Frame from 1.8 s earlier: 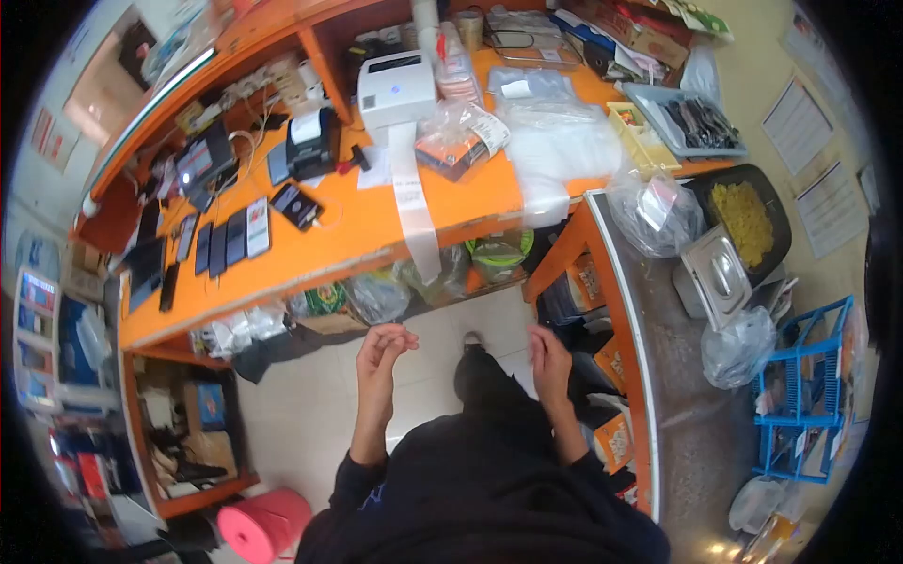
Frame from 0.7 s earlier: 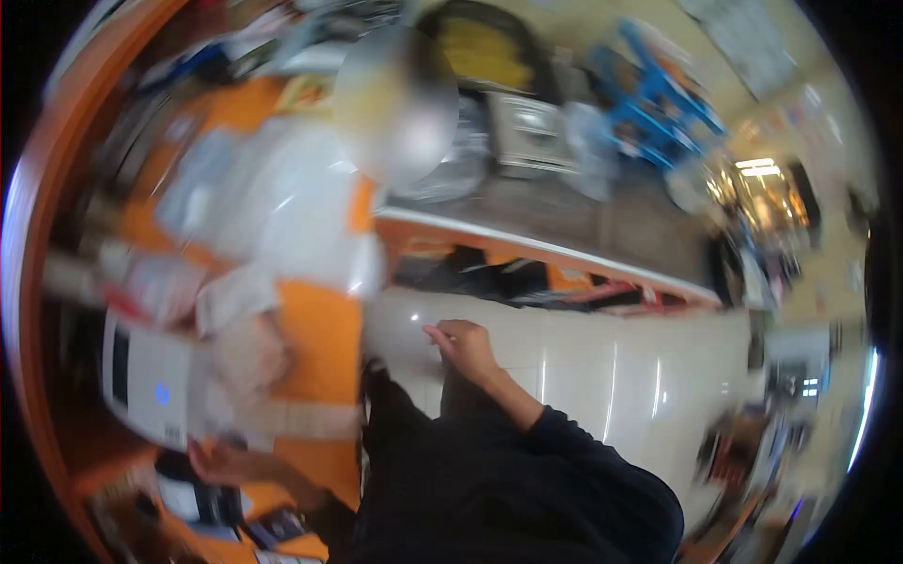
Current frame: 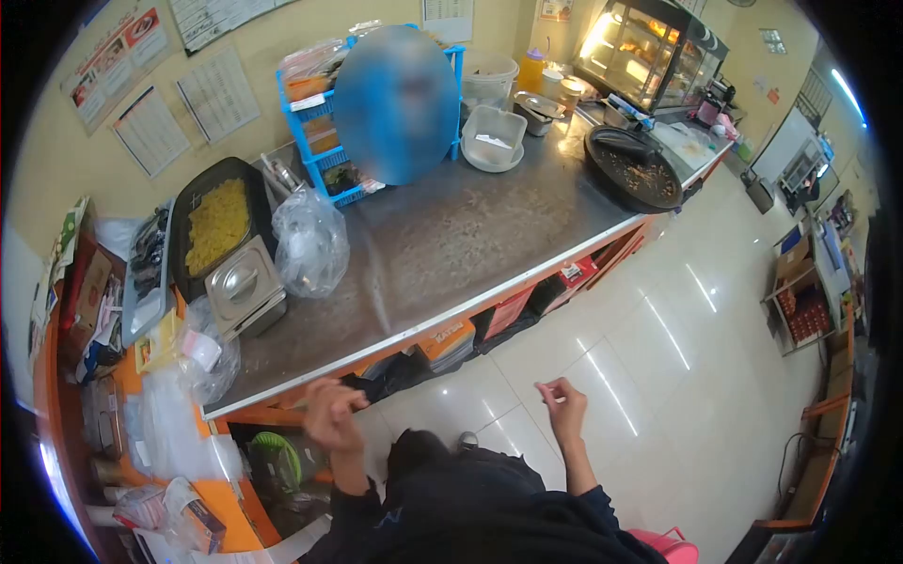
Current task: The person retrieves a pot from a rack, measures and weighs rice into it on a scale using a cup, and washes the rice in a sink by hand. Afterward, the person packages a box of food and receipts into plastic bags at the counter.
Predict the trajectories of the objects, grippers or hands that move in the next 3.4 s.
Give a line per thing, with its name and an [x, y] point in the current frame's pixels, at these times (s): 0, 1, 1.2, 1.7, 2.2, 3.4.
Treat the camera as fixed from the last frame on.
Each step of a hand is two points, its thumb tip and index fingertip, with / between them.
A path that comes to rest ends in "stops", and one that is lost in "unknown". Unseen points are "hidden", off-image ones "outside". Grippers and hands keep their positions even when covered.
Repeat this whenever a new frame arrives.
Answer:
left hand: [340, 400]/[359, 395] [561, 143]/[557, 136] [570, 138]/[563, 135] [664, 140]/[661, 135] [738, 175]/[738, 179] [738, 107]/[737, 106]
right hand: [547, 384]/[548, 391] [609, 213]/[608, 212] [623, 216]/[621, 217] [688, 220]/[687, 234] [740, 230]/[736, 241] [767, 185]/[767, 193]

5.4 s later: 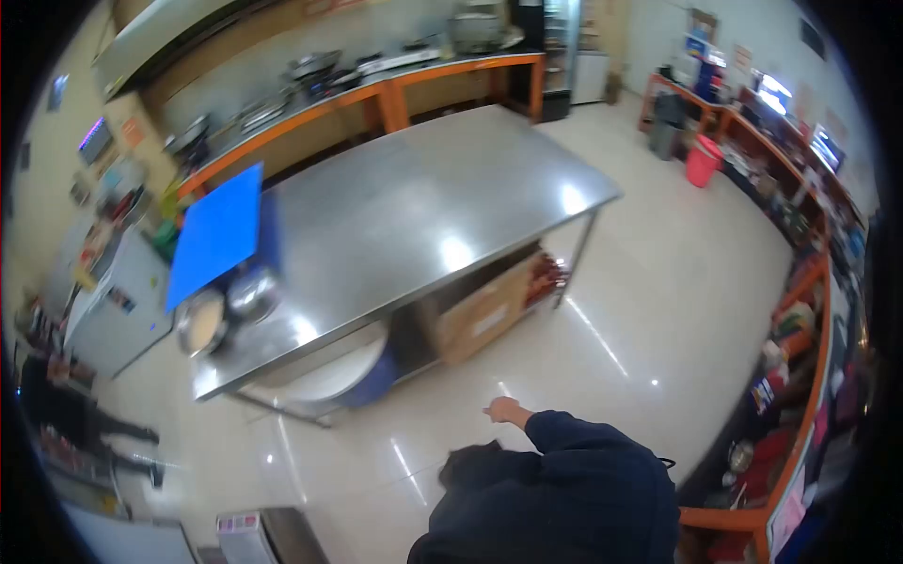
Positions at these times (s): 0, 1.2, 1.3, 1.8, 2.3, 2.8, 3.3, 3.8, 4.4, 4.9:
left hand: [397, 563]/[398, 563] [181, 491]/[186, 495] [194, 503]/[199, 508] [137, 451]/[139, 454] [123, 422]/[126, 427] [104, 397]/[106, 400] [91, 368]/[92, 369] [91, 382]/[93, 384] [74, 388]/[76, 390] [73, 397]/[74, 399]
right hand: [482, 411]/[493, 415] [216, 399]/[222, 401] [193, 389]/[198, 390] [147, 376]/[150, 377] [142, 341]/[144, 340] [93, 333]/[94, 335] [75, 329]/[76, 331] [74, 327]/[73, 323] [62, 335]/[61, 333] [57, 346]/[57, 346]

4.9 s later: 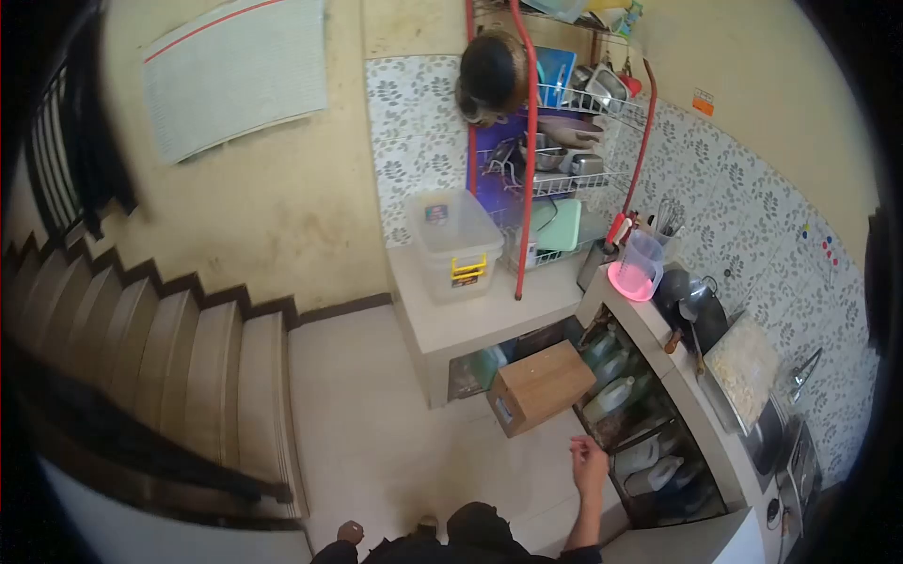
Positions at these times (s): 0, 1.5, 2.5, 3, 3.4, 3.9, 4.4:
left hand: [366, 528]/[363, 530] [540, 135]/[538, 137] [546, 152]/[547, 147] [540, 153]/[544, 152] [501, 154]/[506, 157] outside outside
right hand: [579, 444]/[579, 441] [584, 88]/[581, 90] outside outside outside outside outside

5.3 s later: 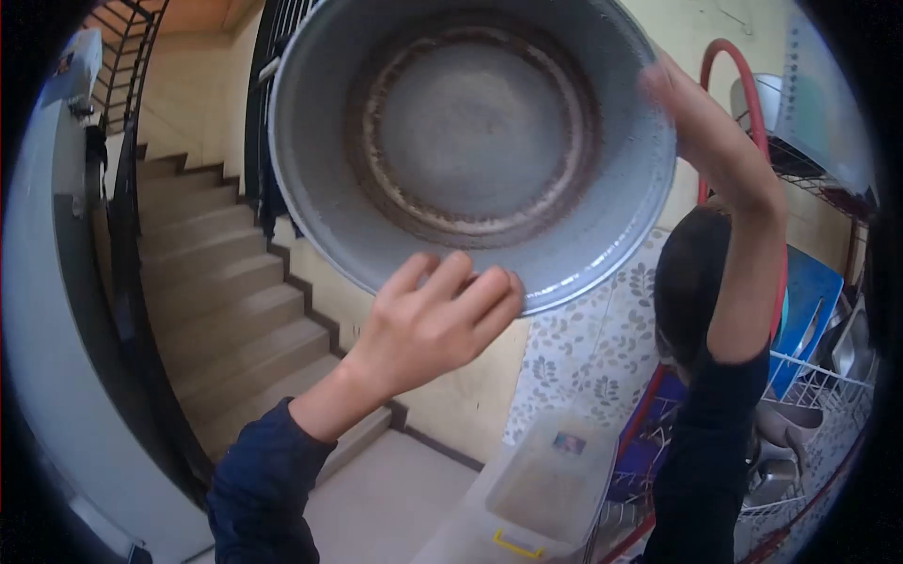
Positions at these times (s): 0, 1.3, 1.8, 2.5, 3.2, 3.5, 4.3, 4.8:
gray metal rice cooker pot: [473, 138] [195, 503] [139, 529] hidden hidden hidden hidden hidden
left hand: [481, 303]/[505, 281] outside unknown
right hand: [641, 66]/[608, 37] [149, 460]/[137, 451] [117, 486]/[114, 478] unknown

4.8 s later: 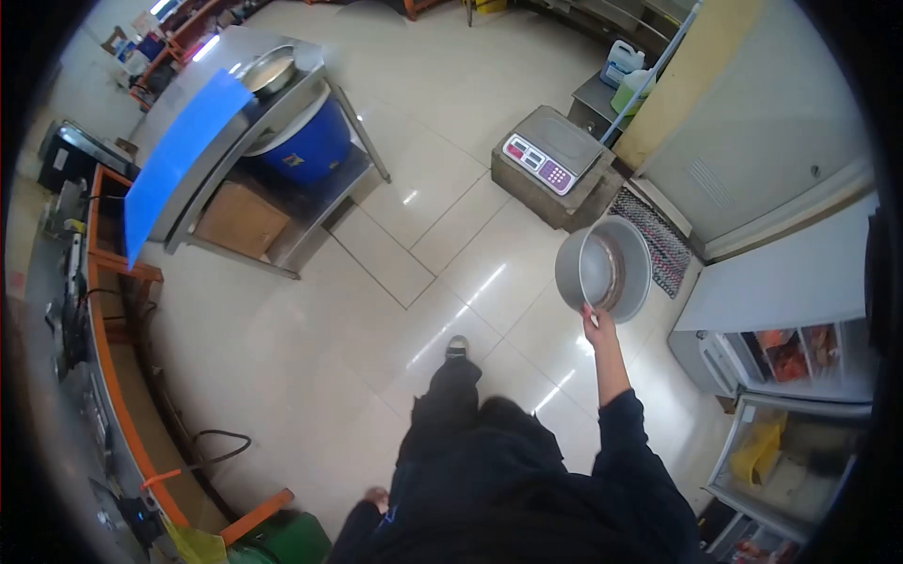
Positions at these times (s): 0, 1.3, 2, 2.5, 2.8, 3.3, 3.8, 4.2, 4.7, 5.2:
gray metal rice cooker pot: [604, 269] [564, 137] stops
left hand: [388, 491]/[380, 485] [452, 254]/[444, 240] [453, 258]/[443, 243] [456, 252]/[446, 238] unknown
right hand: [593, 308]/[587, 306] [553, 195]/[563, 182] [551, 189]/[562, 181] [548, 194]/[561, 182] [550, 194]/[561, 179] [541, 205]/[550, 197] [496, 155]/[498, 160] [447, 61]/[447, 67] [322, 22]/[321, 29] [272, 45]/[269, 51]

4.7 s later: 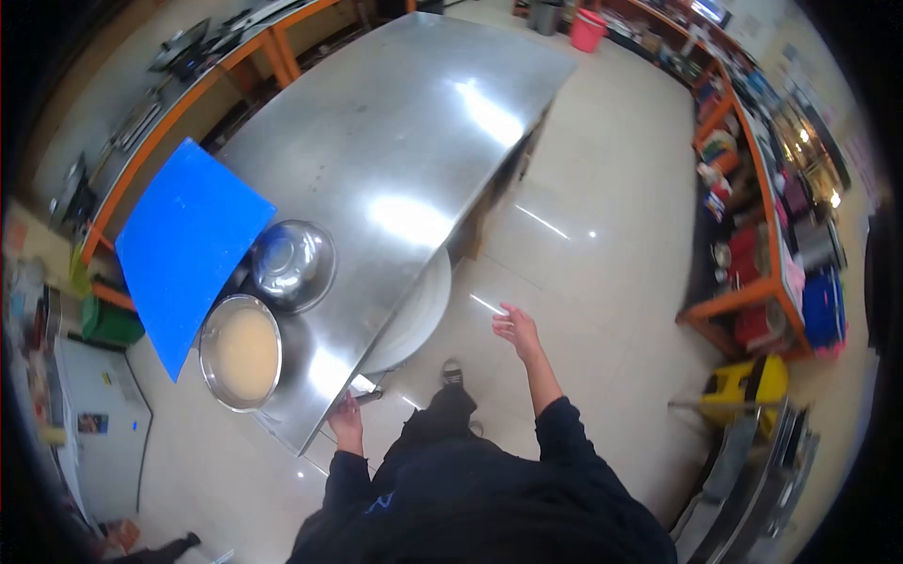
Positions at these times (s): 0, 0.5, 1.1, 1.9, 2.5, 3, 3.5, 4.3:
steel tray of orange flour: hidden hidden [442, 318] [570, 320] [448, 154] [393, 113] [393, 113] hidden
round white bucket lid: [415, 313] [415, 313] [415, 313] [415, 313] [415, 313] [415, 313] [375, 319] [348, 311]
left hand: [328, 400]/[334, 392] [329, 414]/[330, 402] [439, 440]/[428, 441] [560, 472]/[544, 464] [412, 228]/[399, 226] [443, 351]/[436, 360] [423, 345]/[420, 351] [428, 326]/[413, 314]
right hand: [513, 308]/[501, 308] [473, 201]/[458, 204] [513, 197]/[499, 213] [702, 231]/[687, 232] [588, 96]/[573, 100] [471, 257]/[469, 264] [453, 293]/[445, 287] [370, 312]/[358, 311]

